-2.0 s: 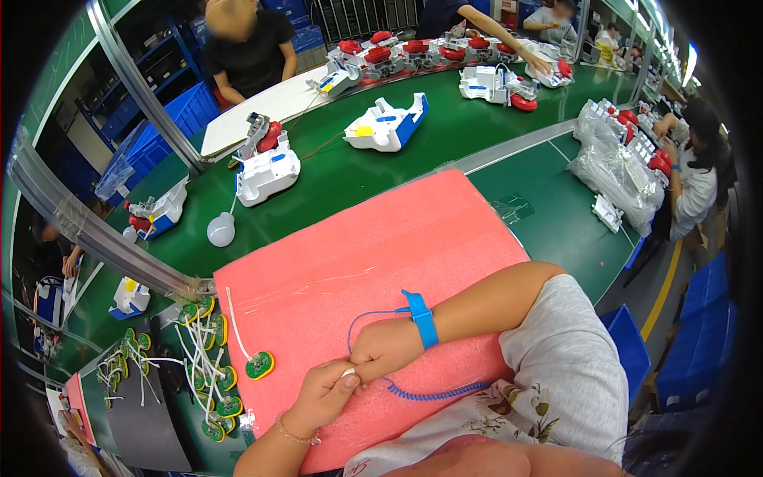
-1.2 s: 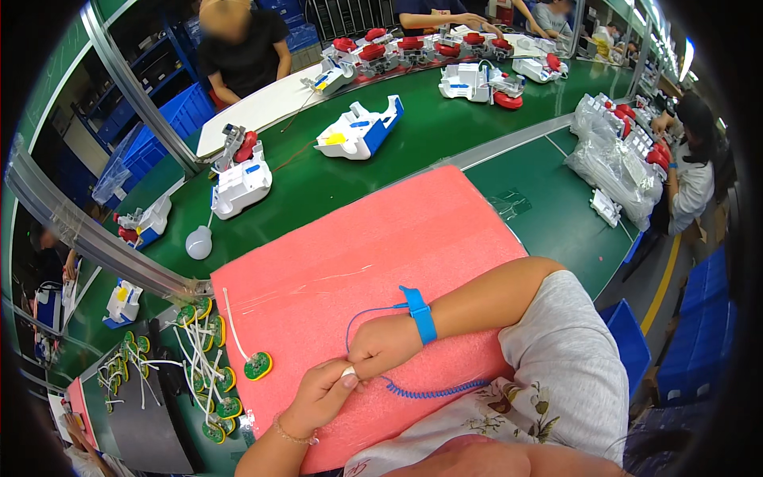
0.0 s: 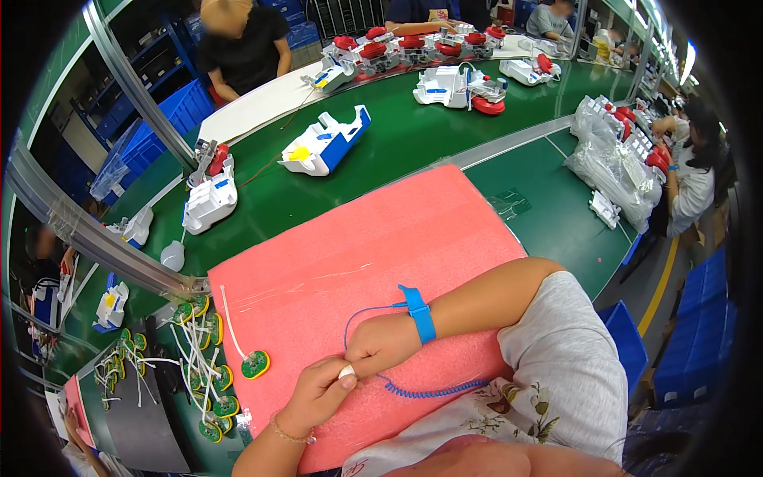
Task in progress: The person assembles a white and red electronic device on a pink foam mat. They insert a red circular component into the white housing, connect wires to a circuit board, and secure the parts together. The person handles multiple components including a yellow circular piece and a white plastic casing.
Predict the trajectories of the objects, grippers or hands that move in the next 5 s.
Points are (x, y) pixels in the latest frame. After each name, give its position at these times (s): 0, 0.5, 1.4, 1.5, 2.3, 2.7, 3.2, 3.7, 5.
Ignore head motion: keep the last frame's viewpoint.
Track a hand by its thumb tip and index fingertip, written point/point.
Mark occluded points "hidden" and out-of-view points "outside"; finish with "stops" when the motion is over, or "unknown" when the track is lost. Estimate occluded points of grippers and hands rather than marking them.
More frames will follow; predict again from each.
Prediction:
white plastic housing with circuit board: (441, 87) (441, 87) (441, 87) (441, 87) (441, 87) (441, 87) (441, 87) (441, 87) (268, 154)
red circular component with motor: (488, 98) (488, 98) (488, 98) (488, 98) (488, 98) (488, 98) (488, 98) (488, 98) (328, 155)
left hand: (355, 377)/(360, 375) (358, 379)/(361, 375) (353, 374)/(359, 377) (353, 374)/(358, 377) (352, 375)/(358, 377) (353, 377)/(359, 377) (355, 377)/(360, 377) (359, 379)/(362, 377) (368, 363)/(374, 359)
right hand: (349, 377)/(371, 374) (351, 377)/(371, 371) (353, 378)/(366, 382) (353, 378)/(366, 381) (351, 379)/(366, 380) (351, 379)/(365, 382) (352, 382)/(371, 374) (354, 379)/(371, 379) (356, 174)/(342, 164)

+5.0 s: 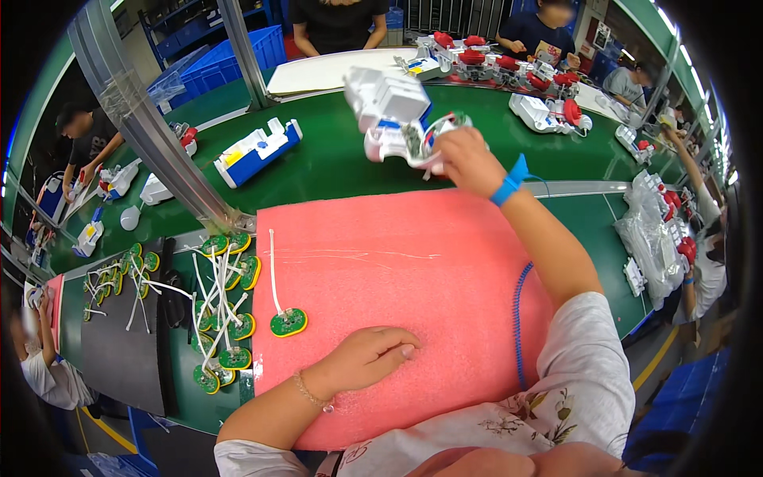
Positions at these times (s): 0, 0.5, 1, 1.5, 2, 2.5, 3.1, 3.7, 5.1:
white plastic housing with circuit board: (393, 113) (345, 345) (368, 360) (405, 372) (406, 371) (399, 368) (397, 362) stops
red circular component with motor: (439, 138) (409, 255) (424, 267) (428, 271) (409, 267) (391, 259) (412, 240) (407, 236) (409, 322)
white bulb with wired green board: hidden (409, 202) (415, 214) (379, 220) (386, 200) (318, 214) (250, 251) (299, 258) hidden
left hand: (411, 351)/(415, 348) outside (351, 305)/(341, 275) (393, 310)/(359, 268) (399, 280)/(362, 228) (342, 276)/(336, 232) (308, 258)/(315, 229) (335, 276)/(316, 243) (283, 283)/(323, 228)
right hand: (444, 167)/(436, 153) (445, 337)/(432, 333) (457, 285)/(441, 260) (440, 252)/(434, 244) (439, 260)/(420, 234) (435, 248)/(420, 213) (420, 284)/(421, 209) (416, 284)/(423, 207) (397, 296)/(376, 278)

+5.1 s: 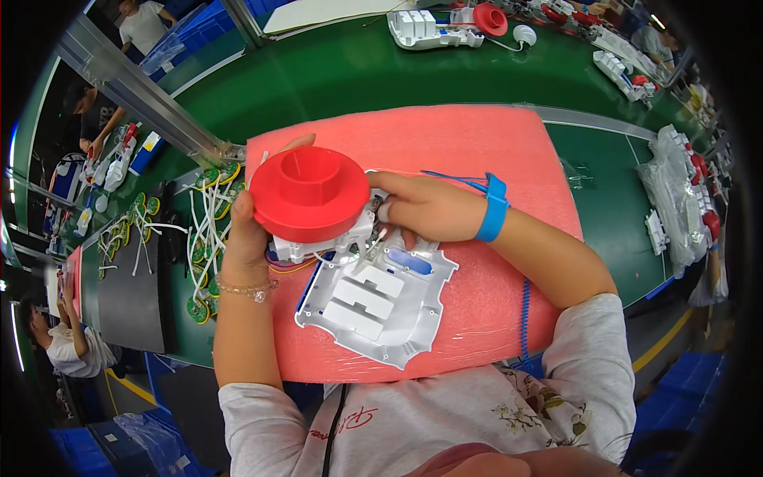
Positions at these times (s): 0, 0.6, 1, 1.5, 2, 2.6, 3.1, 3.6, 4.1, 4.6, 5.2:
red circular component with motor: (310, 197) (314, 194) (312, 193) (307, 200) (324, 186) (350, 181) (348, 182) (334, 179) (333, 179) (339, 183) (366, 193)
white housing assembly with red disc and bulb: (439, 29) (439, 29) (439, 29) (439, 29) (439, 29) (354, 38) (380, 54) (550, 133) (560, 162) stops
left hand: (239, 192)/(300, 143) (269, 194)/(310, 148) (256, 177)/(322, 149) (249, 180)/(325, 159) (295, 209)/(301, 138) (342, 215)/(325, 146) (343, 215)/(321, 145) (309, 203)/(310, 148) (313, 203)/(304, 140) (331, 223)/(306, 140) (351, 241)/(348, 134)
right hand: (381, 211)/(362, 194) (422, 203)/(405, 178) (394, 195)/(390, 186) (383, 192)/(385, 191) (382, 210)/(380, 211) (378, 58)/(378, 31) (432, 66)/(425, 62) (598, 181)/(597, 171) (617, 208)/(614, 191) (409, 200)/(414, 222) (443, 235)/(436, 235)

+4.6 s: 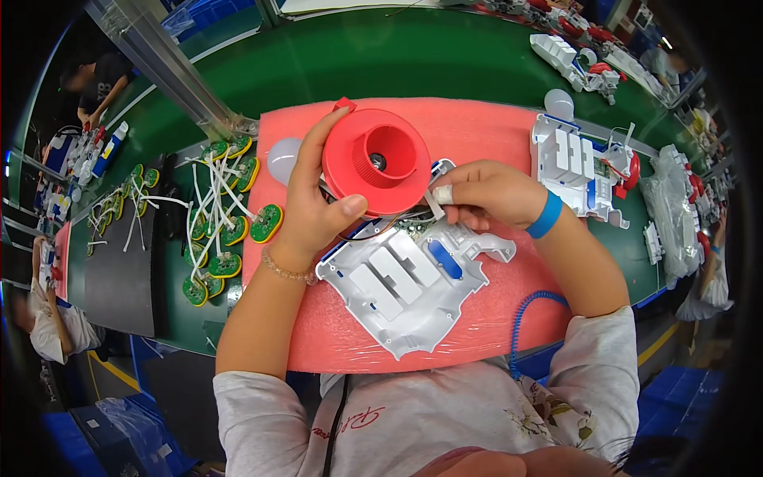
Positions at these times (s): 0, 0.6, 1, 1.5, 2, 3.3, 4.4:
red circular component with motor: (376, 162) (409, 174) (399, 172) (388, 169) (385, 169) (383, 166) (378, 162)
left hand: (369, 202)/(340, 115) (397, 220)/(388, 114) unknown
right hand: (437, 188)/(439, 211) (466, 226)/(458, 226) (452, 212)/(442, 201) (453, 213)/(439, 204) (456, 214)/(439, 204) (453, 215)/(444, 209) (447, 208)/(436, 199)

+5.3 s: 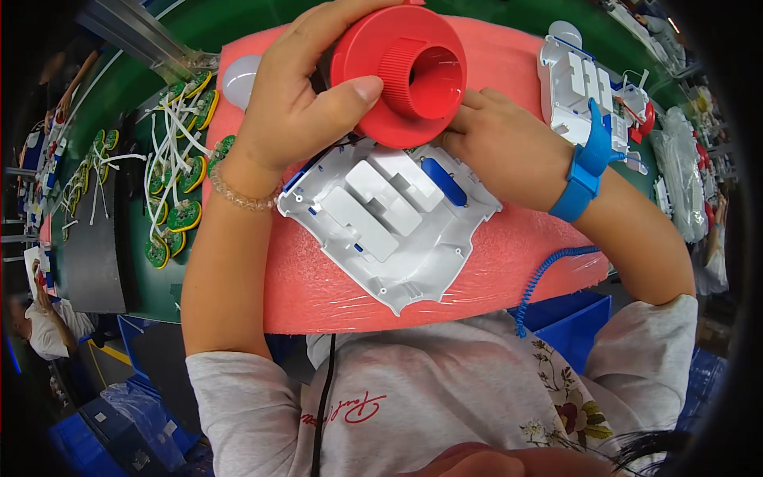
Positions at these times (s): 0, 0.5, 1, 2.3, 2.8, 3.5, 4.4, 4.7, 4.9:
red circular component with motor: (397, 78) (396, 76) (392, 79) (352, 74) (332, 78) (320, 81) (330, 64) stops
white housing assembly with red disc and bulb: hidden hidden hidden outside outside (525, 63) (521, 55) stops
left hand: (398, 102)/(393, 1) (413, 99)/outside (386, 108)/(389, 2) (311, 81)/(329, 39) (291, 82)/(311, 41) (265, 81)/(295, 42) (269, 59)/(305, 29) (277, 58)/(311, 27) (279, 59)/(309, 27)
right hand: (463, 153)/(438, 134) (472, 154)/(431, 136) (467, 156)/(438, 135) outside (415, 37)/(416, 15) (520, 146)/(532, 123) (418, 120)/(410, 109) (412, 148)/(390, 132) (412, 140)/(390, 115)

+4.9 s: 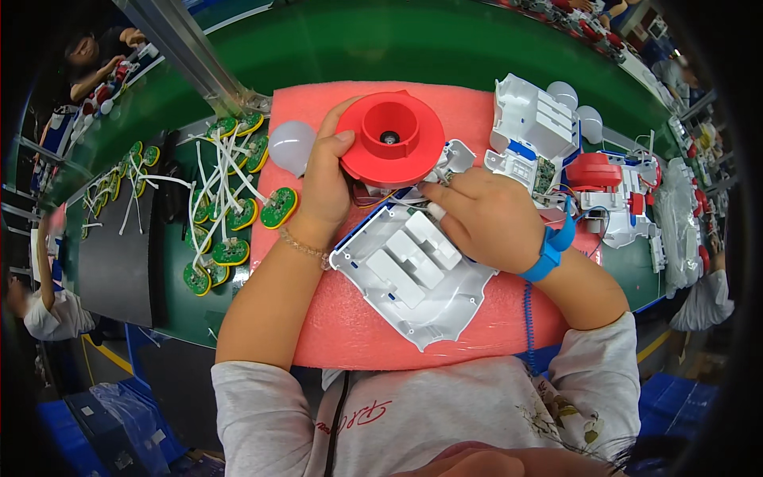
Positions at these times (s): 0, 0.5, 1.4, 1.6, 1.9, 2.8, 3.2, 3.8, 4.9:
red circular component with motor: (389, 138) (395, 139) (407, 141) (422, 138) (412, 125) (383, 130) (378, 130) (380, 137) (373, 130)
left hand: (344, 129)/(368, 98) (350, 131)/(372, 99) (377, 122)/(394, 86) (393, 111)/(407, 83) (376, 94)/(393, 83) (323, 102)/(367, 93) (325, 106)/(361, 96) (329, 116)/(370, 104) (250, 93)/(260, 72)
right hand: (446, 214)/(431, 192) (442, 213)/(428, 201) (474, 214)/(454, 205) (473, 215)/(454, 206) (460, 201)/(446, 194) (455, 196)/(439, 198) (459, 204)/(446, 198) (469, 209)/(445, 201) (450, 187)/(442, 169)

